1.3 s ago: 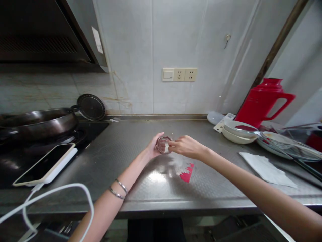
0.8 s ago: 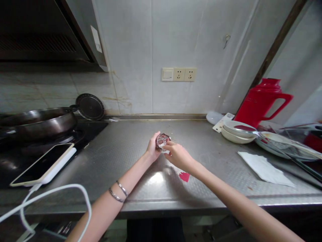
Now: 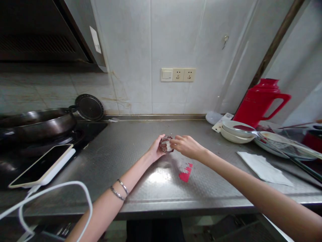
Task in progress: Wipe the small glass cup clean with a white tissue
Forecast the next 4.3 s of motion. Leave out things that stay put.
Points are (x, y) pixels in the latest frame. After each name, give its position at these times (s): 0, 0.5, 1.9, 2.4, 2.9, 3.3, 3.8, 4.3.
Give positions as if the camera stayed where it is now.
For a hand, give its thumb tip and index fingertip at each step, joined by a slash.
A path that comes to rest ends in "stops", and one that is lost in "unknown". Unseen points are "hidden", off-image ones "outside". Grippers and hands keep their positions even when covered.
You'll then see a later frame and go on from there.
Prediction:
small glass cup: (167, 144) (164, 143) (164, 144) (161, 144) (159, 143) (160, 141) (164, 146) (165, 147)
small folded white tissue: (169, 145) (164, 145) (164, 137) (165, 138) (160, 144) (155, 144) (156, 137) (162, 137)
right hand: (176, 147)/(175, 149) (164, 152)/(163, 154) (170, 141)/(164, 141) (169, 143)/(165, 143) (164, 149)/(158, 146) (159, 150)/(152, 146) (163, 138)/(158, 138) (167, 141)/(162, 142)

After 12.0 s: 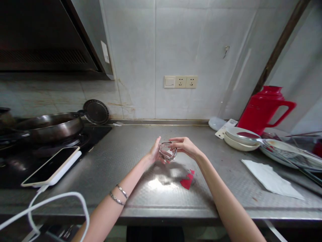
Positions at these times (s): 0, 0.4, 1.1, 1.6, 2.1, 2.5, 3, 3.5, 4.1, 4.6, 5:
small glass cup: (168, 151) (171, 146) (165, 143) (166, 143) (167, 146) (167, 145) (169, 146) stops
small folded white tissue: (171, 156) (171, 156) (171, 156) (172, 155) (175, 135) (167, 137) (170, 137) (176, 134) (176, 136) (168, 140) (173, 137)
left hand: (162, 137)/(172, 148) (176, 154)/(167, 135) (172, 150)/(163, 137) (173, 154)/(165, 137) (171, 157)/(167, 139) (173, 154)/(168, 139) (175, 157)/(171, 141) (176, 155)/(170, 141) (176, 153)/(171, 141) stops
right hand: (171, 145)/(168, 140) (172, 142)/(175, 137) (172, 150)/(173, 144) (170, 154)/(170, 152) (174, 137)/(171, 137) (171, 141)/(165, 140) (172, 138)/(168, 140) (178, 135)/(174, 138) (178, 136)/(173, 138) (171, 144)/(165, 143) (174, 139)/(169, 139)

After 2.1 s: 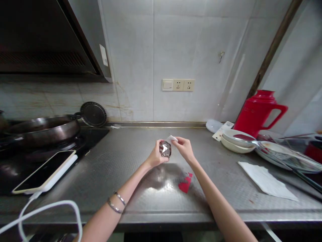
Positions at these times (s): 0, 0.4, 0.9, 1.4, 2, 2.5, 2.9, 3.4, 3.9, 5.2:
small folded white tissue: (173, 139) (165, 141) (167, 141) (174, 138) (173, 140) (166, 145) (170, 141) (176, 136) (169, 143) (171, 144)
left hand: (169, 160)/(165, 142) (171, 157)/(166, 142) (173, 160)/(169, 144) (174, 159)/(168, 144) (174, 156)/(169, 145) (175, 156)/(169, 145) (175, 155)/(169, 146) (175, 154)/(169, 146) (173, 152)/(168, 143) (169, 146)/(171, 145)
right hand: (172, 140)/(169, 140) (169, 144)/(163, 143) (170, 142)/(166, 143) (176, 138)/(172, 141) (175, 139)/(171, 142) (169, 148)/(163, 147) (171, 143)/(166, 142) (178, 139)/(174, 140) (172, 146)/(168, 143) (169, 155)/(167, 139)

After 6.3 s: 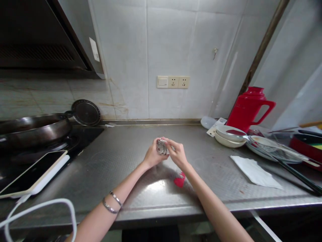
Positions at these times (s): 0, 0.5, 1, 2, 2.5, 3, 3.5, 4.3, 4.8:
small folded white tissue: (162, 141) (165, 138) (166, 137) (163, 140) (163, 140) (159, 141) (167, 137) (164, 142) (164, 139)
left hand: (169, 156)/(162, 140) (169, 158)/(163, 140) (168, 156)/(160, 139) (169, 152)/(161, 140) (170, 154)/(162, 140) (169, 152)/(165, 141) (168, 150)/(159, 141) (166, 149)/(159, 142) (168, 154)/(162, 139)
right hand: (166, 144)/(160, 141) (168, 139)/(164, 138) (169, 139)/(165, 139) (166, 145)/(161, 141) (166, 144)/(161, 141) (162, 145)/(157, 142) (170, 138)/(167, 135) (167, 142)/(163, 141) (161, 145)/(160, 138)

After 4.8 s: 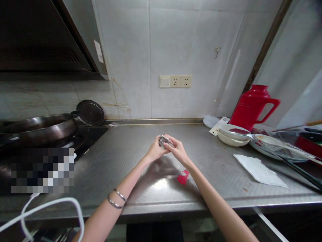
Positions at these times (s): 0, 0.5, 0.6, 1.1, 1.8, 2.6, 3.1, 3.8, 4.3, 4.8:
small folded white tissue: (168, 137) (168, 135) (168, 136) (166, 136) (167, 135) (165, 140) (163, 144) (171, 131) (169, 143) (163, 138)
left hand: (171, 151)/(166, 137) (171, 152)/(164, 139) (171, 152)/(164, 139) (172, 152)/(165, 140) (174, 147)/(167, 139) (160, 134)/(169, 147) unknown
right hand: (164, 143)/(163, 136) (170, 138)/(165, 135) (170, 139)/(165, 136) (169, 138)/(164, 136) (171, 136)/(166, 134) (165, 146)/(158, 141) (164, 158)/(158, 154) (175, 131)/(170, 135) (172, 139)/(169, 147) (168, 145)/(161, 140)

